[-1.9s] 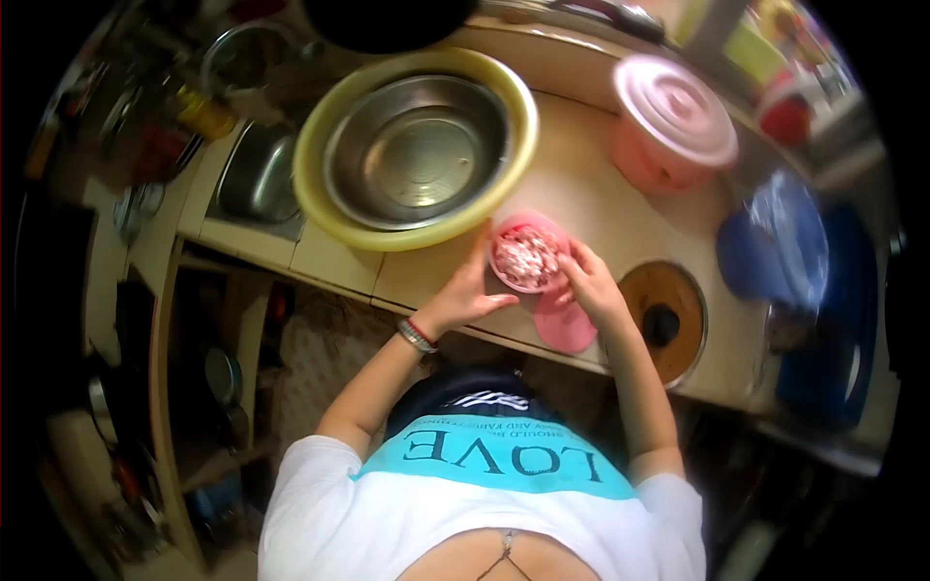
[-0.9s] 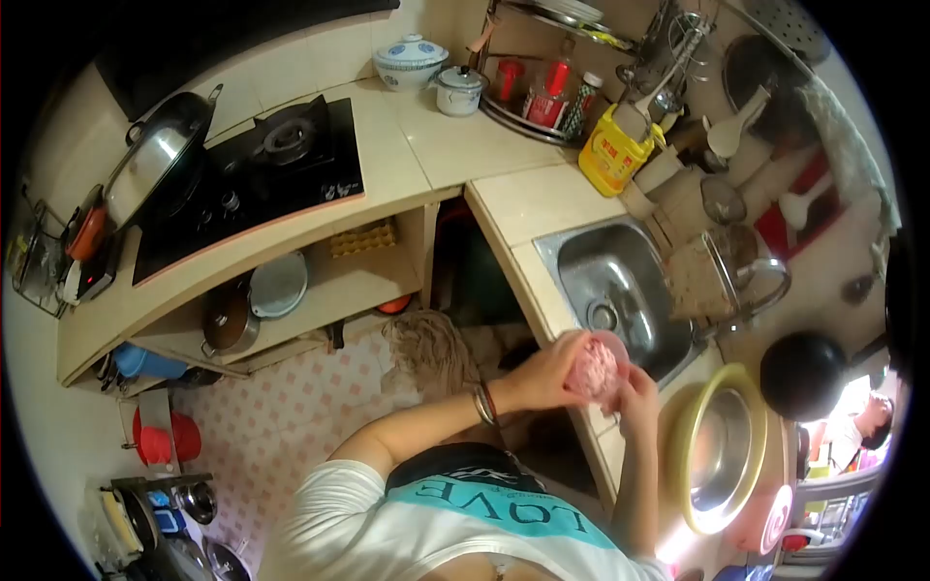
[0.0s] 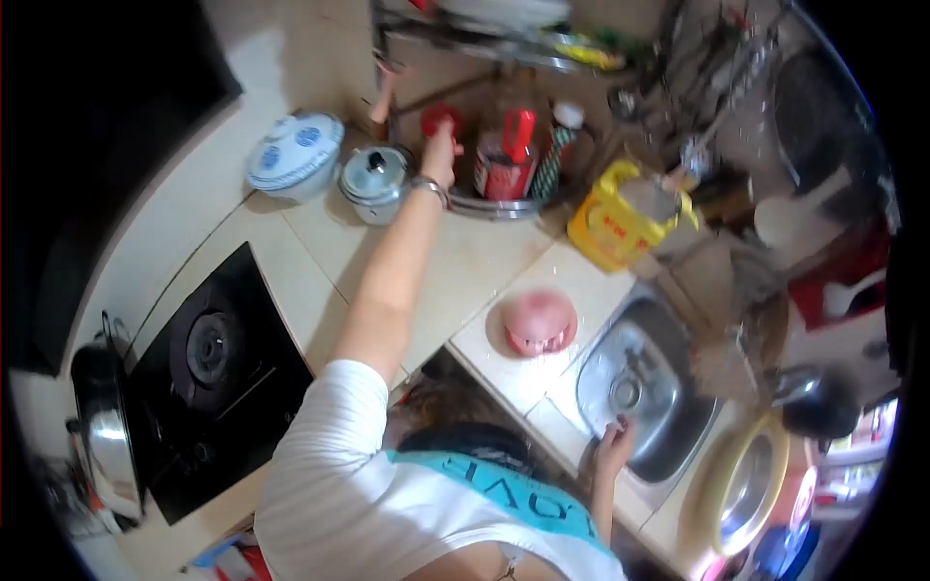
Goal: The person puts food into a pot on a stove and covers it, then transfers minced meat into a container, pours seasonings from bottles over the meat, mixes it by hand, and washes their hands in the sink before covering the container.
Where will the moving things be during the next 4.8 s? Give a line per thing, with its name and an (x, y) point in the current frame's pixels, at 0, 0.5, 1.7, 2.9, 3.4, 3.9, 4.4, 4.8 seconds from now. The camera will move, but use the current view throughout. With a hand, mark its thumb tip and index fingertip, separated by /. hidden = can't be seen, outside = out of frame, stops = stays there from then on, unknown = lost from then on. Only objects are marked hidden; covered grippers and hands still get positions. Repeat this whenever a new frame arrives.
oil dispenser with red lid and handle: (440, 134) (451, 138) (509, 317) (501, 308) (509, 296) (512, 289) (487, 230) (461, 138)
left hand: (443, 121)/(453, 128) (419, 113)/(430, 124) (571, 298)/(518, 299) (567, 305)/(530, 283) (576, 299)/(542, 273) (571, 294)/(537, 268) (468, 155)/(468, 187) (429, 115)/(444, 134)
right hand: (613, 425)/(621, 414) (719, 402)/(716, 400) (650, 401)/(647, 397) (733, 372)/(740, 366) (687, 417)/(690, 411) (635, 441)/(642, 434) (632, 444)/(638, 437) (634, 388)/(639, 378)

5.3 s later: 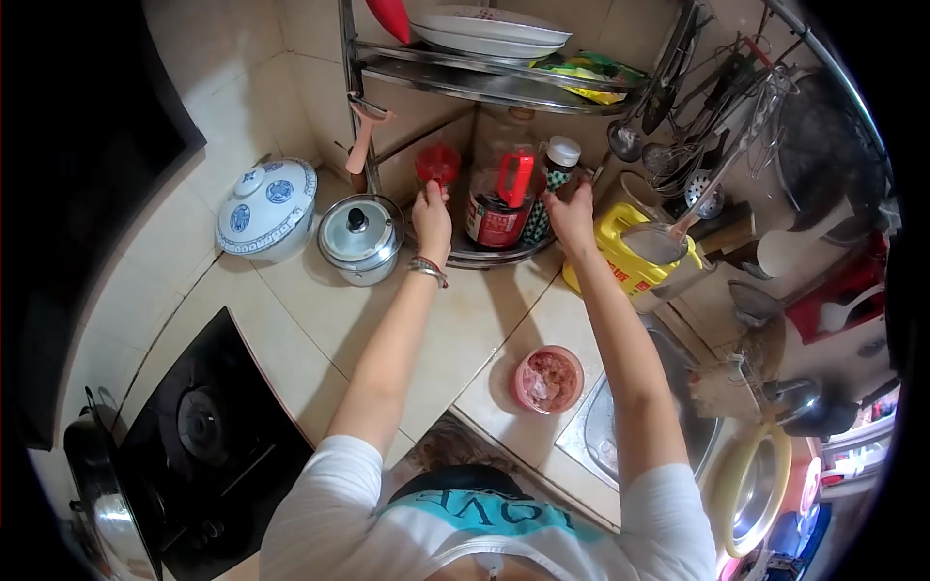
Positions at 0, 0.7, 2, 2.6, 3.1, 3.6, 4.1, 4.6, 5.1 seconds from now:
green checkered sauce bottle with white flip cap: (549, 186) (557, 186) (649, 365) (626, 308) (629, 302) (635, 314) (647, 321) (649, 335) (635, 363)
left hand: (438, 182)/(441, 193) (469, 295)/(467, 278) (586, 370)/(603, 328) (599, 357)/(610, 317) (603, 348)/(610, 295) (608, 360)/(606, 308) (620, 364)/(613, 322) (619, 362)/(620, 309) (591, 328)/(575, 326)
right hand: (545, 194)/(579, 170) (530, 190)/(560, 166) (626, 373)/(611, 343) (628, 339)/(611, 300) (608, 342)/(609, 315) (614, 353)/(613, 324) (624, 355)/(622, 328) (631, 354)/(630, 330) (635, 352)/(628, 339)

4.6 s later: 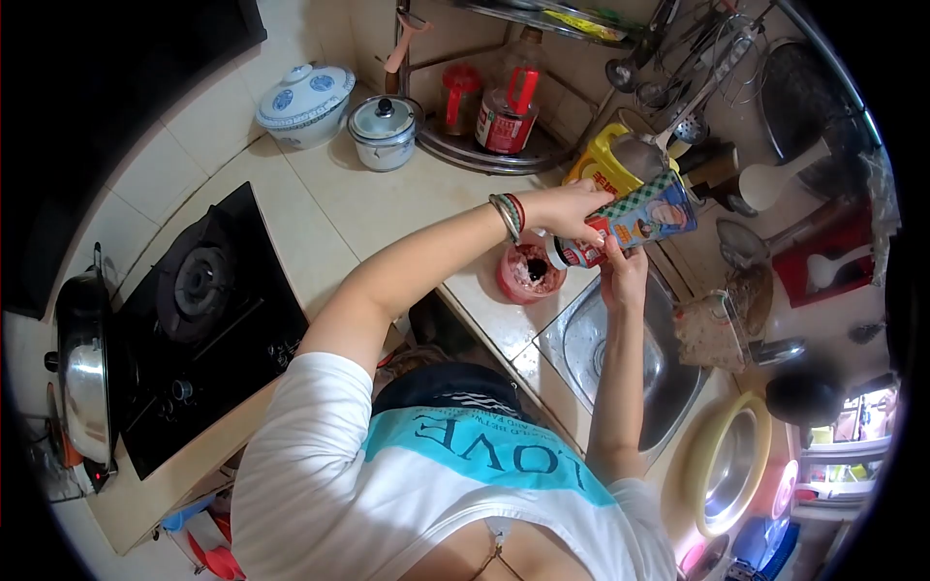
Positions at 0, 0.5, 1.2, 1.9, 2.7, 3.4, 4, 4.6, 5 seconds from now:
green checkered sauce bottle with white flip cap: (628, 219) (616, 254) (567, 178) (568, 114) stops
large soy sauce bottle with red handle: (511, 103) (511, 103) (511, 103) (515, 94) (524, 100) (469, 222) (436, 248) stops
gold bottle cap: (532, 35) (532, 35) (532, 35) (544, 42) (563, 53) (607, 188) (656, 285) (645, 317) (644, 321)
left hand: (598, 242)/(603, 200) (573, 201)/(562, 212) (573, 198)/(574, 138) (526, 100)/(522, 89) (536, 103)/(523, 100) (513, 203)/(503, 199) (503, 246)/(479, 238) (508, 252)/(486, 233) (509, 253)/(490, 235)
right hand: (610, 235)/(612, 221) (618, 253)/(613, 245) (586, 179)/(565, 169) (572, 112)/(560, 101) (602, 91)/(586, 89) (581, 197)/(591, 182) (629, 295)/(639, 278) (621, 324)/(631, 311) (619, 328)/(629, 317)

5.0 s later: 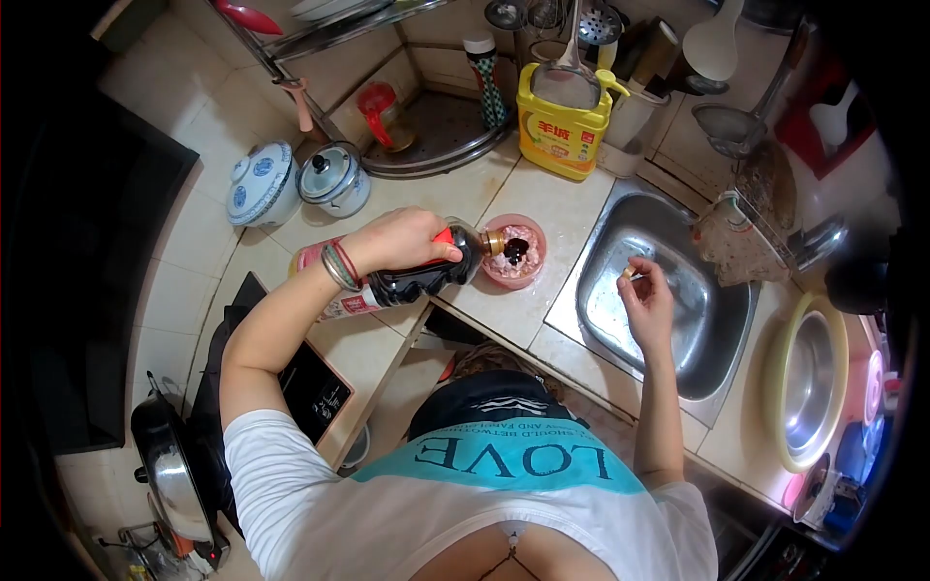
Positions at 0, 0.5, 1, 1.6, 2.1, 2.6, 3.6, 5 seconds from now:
large soy sauce bottle with red handle: (392, 273) (393, 270) (392, 270) (419, 259) (401, 207) (401, 98) (418, 103) (415, 104)
gold bottle cap: (631, 272) (629, 276) (629, 279) (543, 204) (470, 135) (388, 34) hidden hidden
left hand: (456, 257)/(436, 245) (457, 256)/(436, 243) (456, 261)/(435, 247) (456, 236)/(433, 235) (425, 185)/(413, 182) (398, 83)/(400, 87) (425, 101)/(401, 90) (510, 290)/(478, 234)
right hand: (621, 282)/(629, 265) (618, 284)/(627, 267) (617, 290)/(625, 271) (540, 223)/(541, 195) (463, 125)/(493, 133) (521, 260)/(498, 251) (527, 274)/(501, 258) (528, 271)/(500, 268)

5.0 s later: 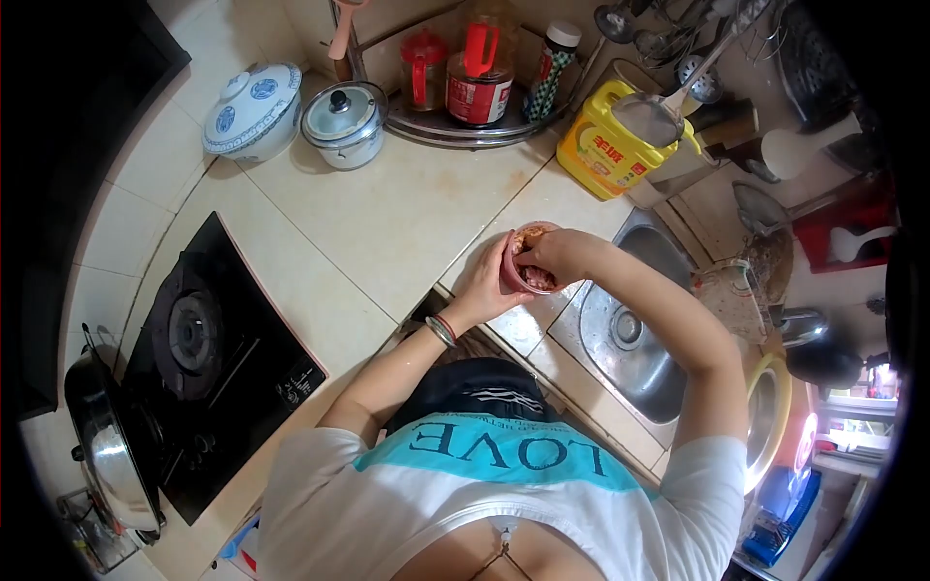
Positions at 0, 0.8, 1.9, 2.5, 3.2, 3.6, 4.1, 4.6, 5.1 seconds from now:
small pink container of minced meat: (535, 259) (539, 262) (541, 263) (539, 262) (543, 268) (546, 267) (549, 270) stops
left hand: (530, 298)/(511, 232) (532, 297)/(515, 235) (531, 296)/(513, 235) (531, 297)/(514, 235) (533, 302)/(518, 241) (538, 308)/(525, 231) (547, 303)/(535, 233) (551, 308)/(532, 239) (556, 312)/(531, 247)
right hand: (551, 282)/(521, 271) (560, 279)/(543, 261) (538, 275)/(530, 249) (550, 283)/(540, 280) (556, 287)/(549, 284) (552, 287)/(531, 268) (541, 284)/(534, 263) (544, 270)/(529, 252) (544, 263)/(537, 254)

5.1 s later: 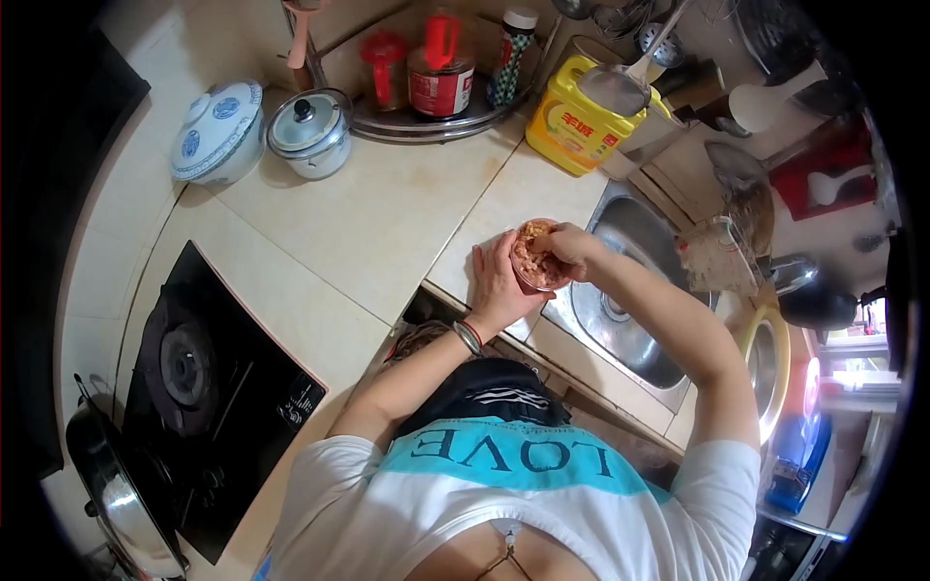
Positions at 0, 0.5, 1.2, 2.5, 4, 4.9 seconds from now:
small pink container of minced meat: (541, 256) (542, 256) (542, 258) (547, 273) (538, 280) (542, 281)
left hand: (548, 292)/(515, 230) (550, 295)/(512, 227) (550, 296)/(513, 228) (544, 308)/(537, 234) (543, 318)/(528, 244) (545, 320)/(526, 248)
right hand: (530, 245)/(521, 237) (570, 256)/(545, 243) (547, 270)/(538, 264) (530, 266)/(522, 261) (545, 282)/(532, 277) (531, 289)/(531, 286)

